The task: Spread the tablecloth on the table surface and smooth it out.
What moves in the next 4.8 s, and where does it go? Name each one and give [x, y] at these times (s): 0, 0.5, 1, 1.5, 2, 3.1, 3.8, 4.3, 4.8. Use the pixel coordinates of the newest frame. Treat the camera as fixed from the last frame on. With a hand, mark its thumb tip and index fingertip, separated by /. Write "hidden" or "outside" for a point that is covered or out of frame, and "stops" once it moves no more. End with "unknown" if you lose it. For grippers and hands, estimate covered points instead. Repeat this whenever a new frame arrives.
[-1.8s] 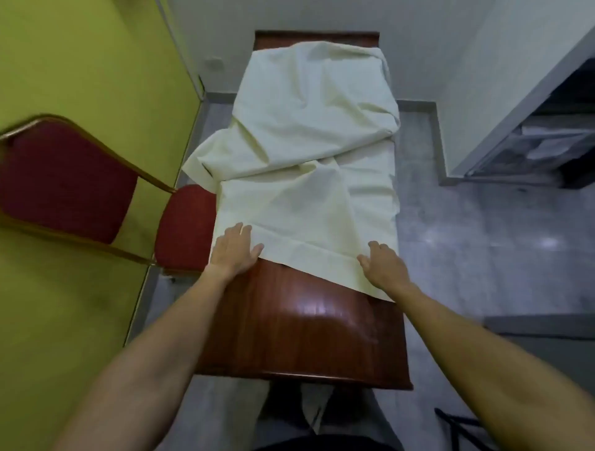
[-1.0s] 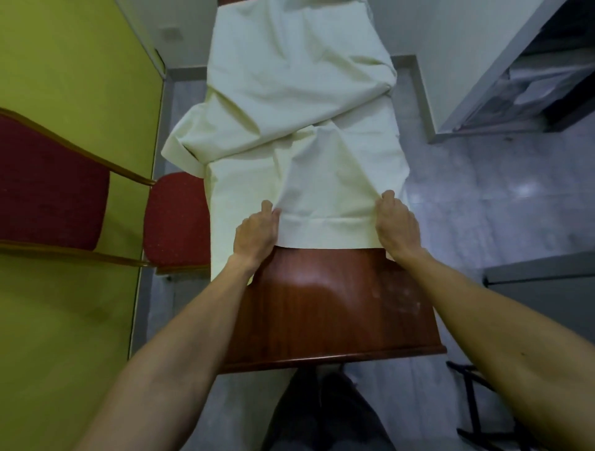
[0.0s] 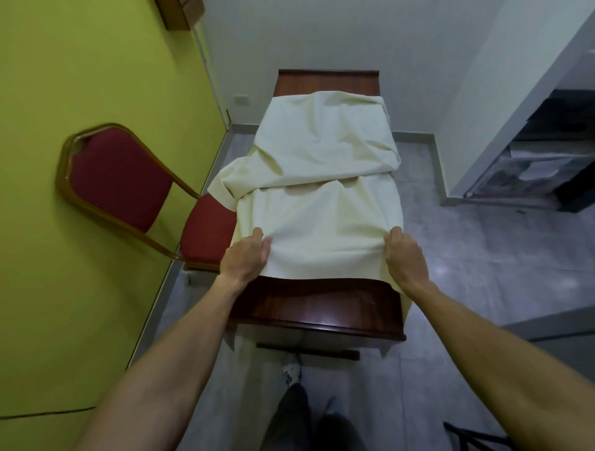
cream tablecloth: [318, 181] [318, 205] [319, 215] [314, 222] [313, 219] [305, 214] [306, 204] [310, 204] [312, 198]
left hand: [270, 237]/[261, 241] [267, 273]/[259, 279] [279, 291]/[271, 297] [285, 302]/[271, 300] [289, 305]/[273, 282] [267, 234]/[255, 215] [280, 203]/[270, 183] [295, 217]/[291, 189] [292, 202]/[294, 191]
right hand: [390, 235]/[393, 245] [390, 282]/[393, 291] [402, 302]/[404, 309] [391, 304]/[406, 303] [390, 305]/[385, 305] [358, 233]/[369, 231] [341, 197]/[357, 182] [330, 210]/[337, 187] [332, 198]/[332, 196]

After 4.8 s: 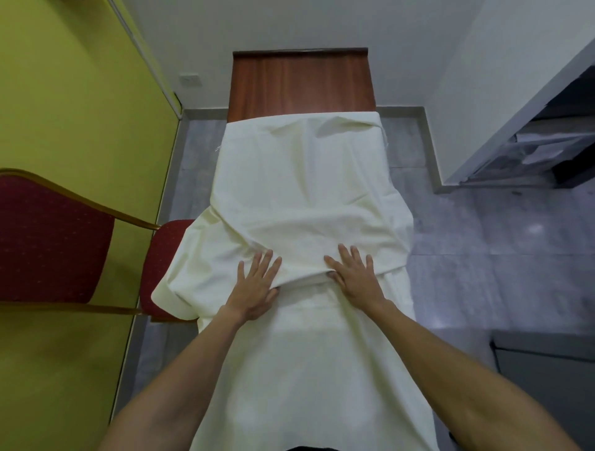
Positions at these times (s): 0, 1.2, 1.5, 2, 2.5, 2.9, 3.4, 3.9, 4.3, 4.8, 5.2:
cream tablecloth: [302, 270] [301, 265] [305, 269] [302, 234] [302, 212] [299, 204] [300, 211] [302, 244] [301, 257] [303, 274] [298, 287]
left hand: [277, 286]/[277, 257] [263, 279]/[255, 244] [225, 285]/[238, 254] [208, 172]/[228, 155] [256, 198]/[246, 184] [260, 200]/[250, 180] [260, 199]/[249, 179] [254, 237]/[235, 207] [235, 328]/[211, 302] [234, 343]/[208, 319] [227, 379]/[197, 356]
right hand: [330, 270]/[328, 257] [347, 269]/[350, 243] [386, 261]/[374, 243] [385, 176]/[376, 171] [345, 174]/[356, 168] [333, 186]/[354, 170] [333, 184]/[356, 167] [337, 221]/[366, 198] [375, 295]/[404, 279] [376, 318]/[401, 300] [381, 360]/[414, 342]

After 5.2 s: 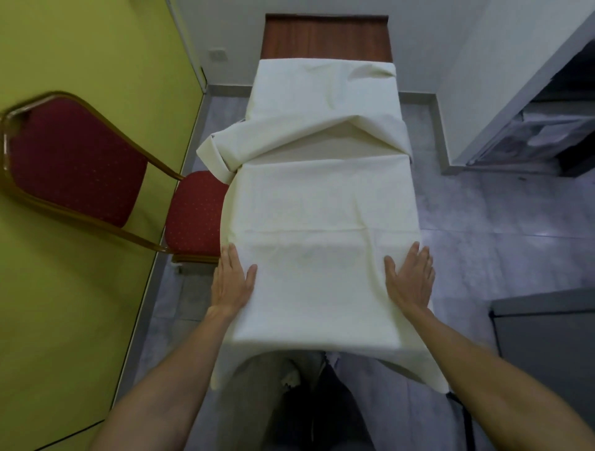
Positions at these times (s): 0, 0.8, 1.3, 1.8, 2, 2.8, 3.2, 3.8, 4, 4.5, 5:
left hand: [253, 267]/[229, 247] [221, 275]/[223, 276] [222, 269]/[221, 274] [226, 280]/[225, 288] [221, 299]/[223, 298] [272, 295]/[269, 278] [268, 294]/[269, 291] [258, 312]/[260, 304] [255, 335]/[258, 320] [272, 330]/[265, 314] [276, 305]/[280, 292]
right hand: [390, 259]/[419, 247] [392, 270]/[390, 271] [387, 284]/[387, 288] [422, 290]/[419, 300] [435, 312]/[433, 320] [384, 294]/[384, 280] [384, 290]/[382, 287] [405, 318]/[401, 302] [406, 340]/[402, 324] [387, 322]/[393, 314] [377, 304]/[376, 302]

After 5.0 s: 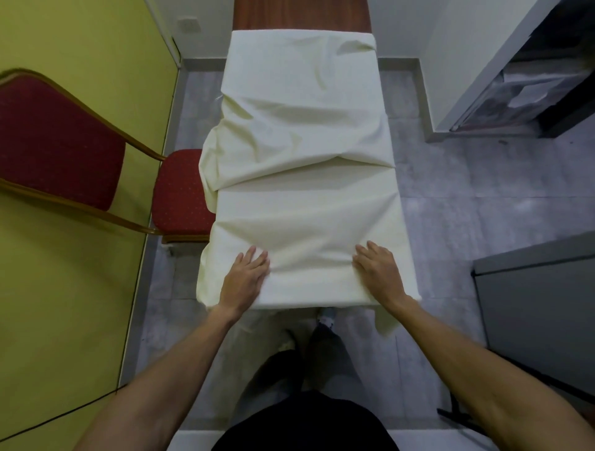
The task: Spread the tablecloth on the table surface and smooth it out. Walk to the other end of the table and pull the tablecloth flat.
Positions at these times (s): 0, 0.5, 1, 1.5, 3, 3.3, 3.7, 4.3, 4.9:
left hand: [264, 272]/[267, 260] [274, 282]/[267, 257] [278, 298]/[268, 267] [272, 292]/[261, 263] [481, 176]/[439, 160] [470, 145]/[434, 134] [446, 65]/[412, 64] [412, 16]/[382, 26] [361, 15]/[337, 32]
right hand: [360, 265]/[359, 263] [350, 279]/[353, 256] [368, 283]/[371, 257] [352, 280]/[361, 252] [531, 167]/[521, 157] [522, 130]/[517, 118] [491, 49]/[483, 45] outside outside

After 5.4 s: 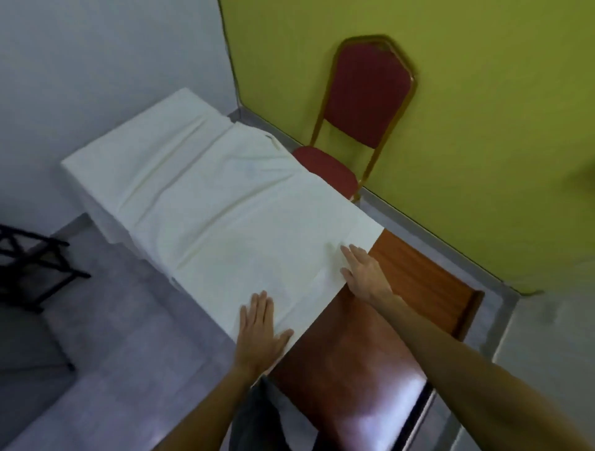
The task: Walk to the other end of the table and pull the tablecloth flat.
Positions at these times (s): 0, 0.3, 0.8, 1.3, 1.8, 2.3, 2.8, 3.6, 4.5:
cream tablecloth: [228, 205] [237, 210] [218, 195] [213, 183] [218, 187] [246, 202] [261, 213] [281, 246] [290, 261]
left hand: [291, 330]/[269, 305] [281, 322]/[270, 311] [279, 316]/[267, 306] [291, 316]/[275, 304] [343, 352]/[317, 329] [402, 407]/[372, 378] [430, 422]/[404, 392] outside/[416, 442] [471, 406]/[460, 395]
right hand: [344, 269]/[345, 246] [340, 249]/[330, 234] [341, 233]/[338, 234] [357, 188]/[356, 189] [421, 187]/[416, 193] [487, 232]/[479, 236] [505, 254]/[501, 256] [493, 322]/[488, 315] [495, 294]/[496, 300]

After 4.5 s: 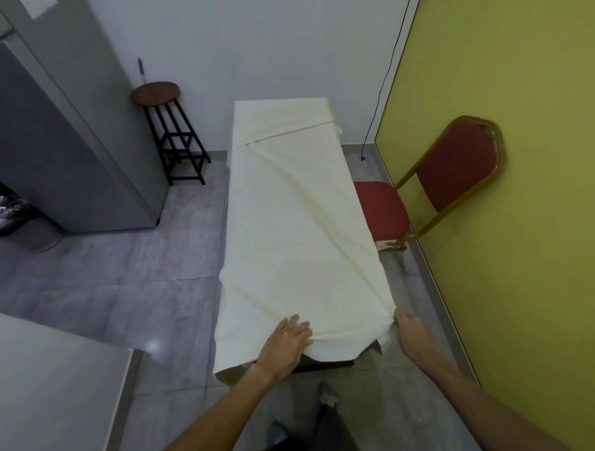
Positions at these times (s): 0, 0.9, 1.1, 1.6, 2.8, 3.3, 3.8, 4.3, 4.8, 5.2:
cream tablecloth: [296, 219] [299, 213] [298, 211] [306, 216] [302, 211] [303, 206] [303, 205] [304, 208] [303, 209] [304, 213]
left hand: [304, 342]/[307, 340] [272, 303]/[266, 294] [269, 298]/[266, 289] [289, 303]/[290, 290] [288, 284]/[276, 269] [283, 288]/[282, 276] [280, 292]/[279, 280] [279, 301]/[278, 288] [281, 314]/[279, 300] [290, 326]/[282, 305]
right hand: [402, 323]/[399, 327] [346, 289]/[345, 278] [348, 280]/[346, 276] [376, 282]/[371, 275] [354, 270]/[354, 253] [360, 274]/[357, 263] [361, 284]/[356, 272] [363, 294]/[357, 283] [367, 304]/[363, 292] [375, 314]/[375, 300]

